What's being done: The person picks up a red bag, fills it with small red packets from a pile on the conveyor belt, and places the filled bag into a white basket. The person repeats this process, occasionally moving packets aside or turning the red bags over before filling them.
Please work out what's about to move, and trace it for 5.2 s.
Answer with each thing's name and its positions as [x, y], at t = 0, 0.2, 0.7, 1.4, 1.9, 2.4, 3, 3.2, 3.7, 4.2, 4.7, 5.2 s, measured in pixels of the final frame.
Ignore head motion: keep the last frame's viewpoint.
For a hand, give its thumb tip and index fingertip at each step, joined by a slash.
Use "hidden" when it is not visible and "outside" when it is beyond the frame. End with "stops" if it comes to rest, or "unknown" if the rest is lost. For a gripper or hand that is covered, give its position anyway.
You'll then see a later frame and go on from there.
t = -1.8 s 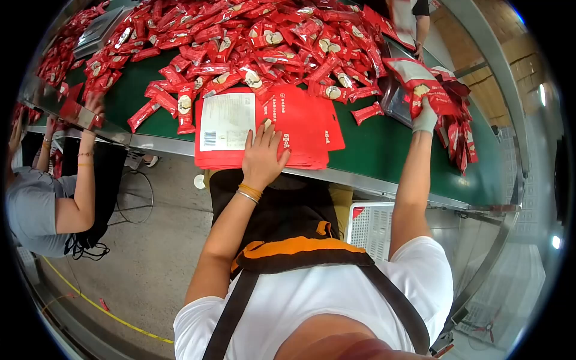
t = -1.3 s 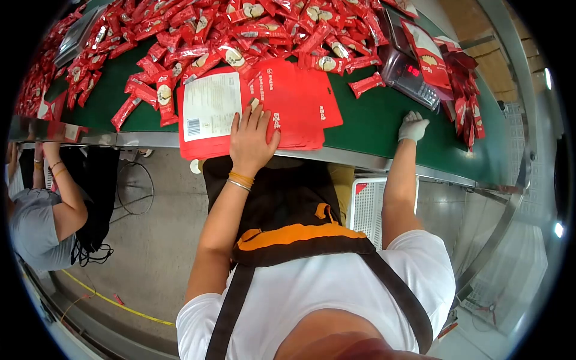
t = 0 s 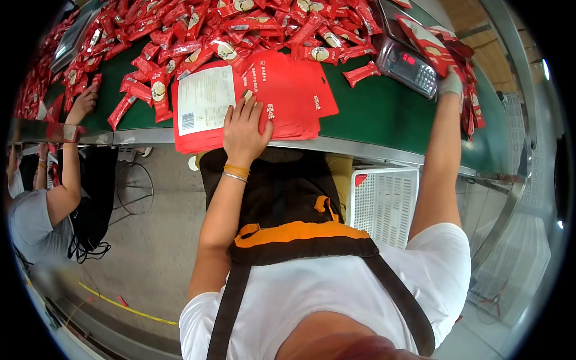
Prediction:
red snack bag: [430, 47] [461, 107] [378, 216] [349, 185] [360, 194] stops
left hand: [268, 118]/[260, 101] [268, 116]/[262, 98] [262, 118]/[259, 101] [261, 118]/[261, 101] [260, 125]/[258, 109] [193, 166]/[182, 153] [241, 202]/[240, 192] [241, 201]/[240, 192] [240, 207]/[239, 198] [246, 201]/[245, 191] [230, 173]/[229, 162] [186, 104]/[172, 87]
right hand: [439, 65]/[440, 64] [493, 129]/[492, 125] [380, 202]/[383, 205] [365, 189]/[364, 187] [361, 151]/[358, 151] [344, 159]/[352, 136] unknown

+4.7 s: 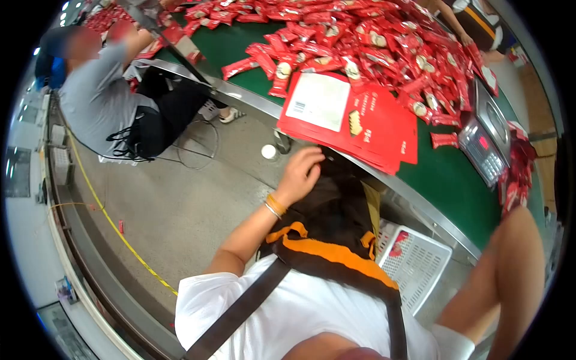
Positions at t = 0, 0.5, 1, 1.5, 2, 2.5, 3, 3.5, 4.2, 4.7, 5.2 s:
left hand: [317, 164]/[321, 155] [308, 91]/[303, 72] unknown

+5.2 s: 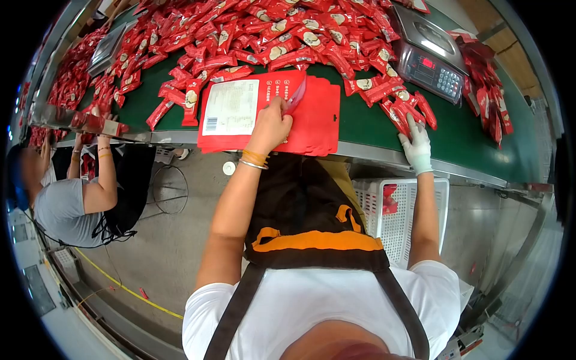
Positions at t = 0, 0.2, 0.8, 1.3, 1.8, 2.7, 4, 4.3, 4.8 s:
red snack bag: [259, 108] [258, 108] [257, 107] [256, 108] [264, 111] [282, 112] [286, 114] stops
bunch of small red packets: [402, 117] [400, 115] [371, 121] [336, 112] [314, 124] hidden hidden hidden hidden
bunch of small red packets: [383, 91] [383, 91] [383, 91] [383, 91] [383, 91] [383, 91] [377, 99] [374, 105] hidden
left hand: [286, 110]/[284, 106] [277, 106]/[276, 104] [287, 107]/[286, 108] [298, 118]/[294, 116] [303, 115]/[300, 115] [272, 85]/[272, 79] [276, 95]/[268, 77] [276, 95]/[267, 78] [281, 96]/[270, 72]
right hand: [403, 132]/[408, 112] [399, 131]/[405, 107] [381, 126]/[384, 105] [341, 129]/[344, 101] [322, 131]/[313, 110] [294, 124]/[288, 112] [390, 108]/[383, 85] [386, 120]/[383, 95] [299, 125]/[288, 117]

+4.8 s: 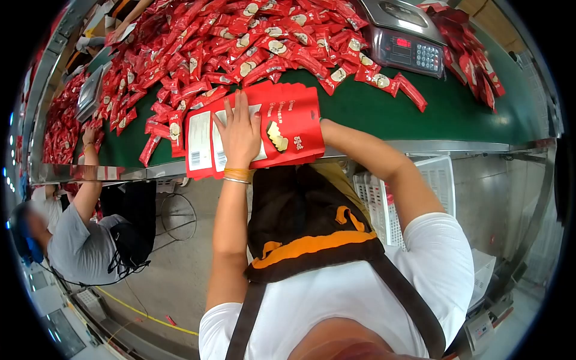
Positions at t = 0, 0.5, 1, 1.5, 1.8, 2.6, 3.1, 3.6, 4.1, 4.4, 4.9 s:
red snack bag: [267, 129] [268, 129] [268, 129] [267, 130] [268, 130] [266, 131] [265, 132] [265, 127] [281, 120] [358, 37] [409, 23]
bunch of small red packets: [377, 81] [355, 83] [338, 88] [334, 121] hidden hidden hidden hidden hidden hidden hidden
small red packet: hidden [352, 71] [352, 71] [352, 71] [352, 71] [324, 119] hidden hidden hidden hidden hidden
right hand: [282, 136]/[269, 130] [368, 88]/[366, 75] [353, 99]/[342, 73] [345, 129]/[333, 105] [283, 129]/[273, 121] [355, 122]/[350, 107] [291, 135]/[281, 126] [273, 136]/[264, 125] [308, 114]/[306, 100] [386, 41]/[389, 37] [445, 54]/[427, 52]

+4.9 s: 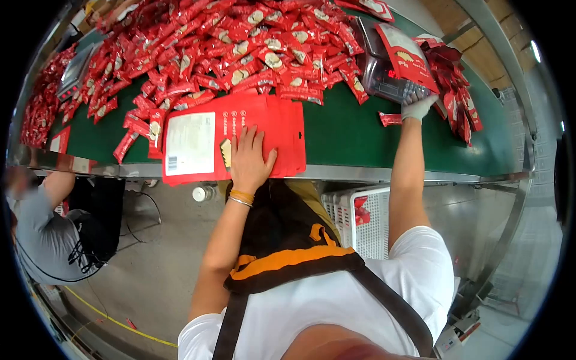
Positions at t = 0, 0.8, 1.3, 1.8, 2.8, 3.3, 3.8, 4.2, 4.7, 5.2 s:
red snack bag: [405, 57] [405, 57] [403, 48] [282, 133] [247, 148] stops
small red packet: [300, 94] [300, 94] [300, 94] [300, 94] [300, 94] [298, 99] [318, 105] stops
left hand: [273, 148]/[261, 130] [271, 147]/[261, 131] [270, 147]/[260, 132] [226, 143]/[196, 109] [232, 143]/[226, 120] stops
right hand: [434, 91]/[416, 87] [416, 119]/[414, 120] [396, 53]/[406, 67] [365, 86]/[335, 83] [327, 128]/[324, 125] [307, 104]/[310, 91] [322, 106]/[322, 93] [307, 79]/[307, 65] [296, 48]/[307, 47] [287, 54]/[298, 47]

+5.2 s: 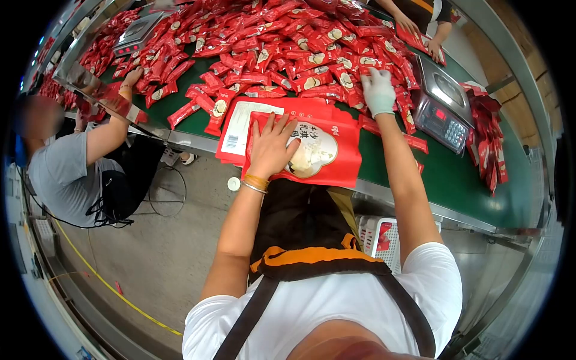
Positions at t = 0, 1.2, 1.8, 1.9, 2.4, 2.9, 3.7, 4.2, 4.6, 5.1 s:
red snack bag: [304, 148] [303, 150] [302, 141] [299, 144] [393, 94] [454, 104] [455, 106] [462, 242] [377, 264] [372, 249]
left hand: [296, 139]/[294, 118] [297, 141]/[293, 117] [325, 130]/[316, 123] [322, 125]/[314, 121] [344, 139]/[342, 124] [334, 157]/[333, 145] [335, 157]/[334, 145] [335, 158]/[336, 147] [332, 156]/[333, 146] [331, 156]/[334, 145]
right hand: [358, 75]/[367, 71] [318, 144]/[309, 140] [323, 147]/[317, 139] [348, 134]/[345, 124] [418, 107]/[417, 99] [467, 146]/[460, 141] [468, 122]/[460, 118] [476, 261]/[476, 257] [381, 264]/[379, 266] [382, 247]/[376, 247]

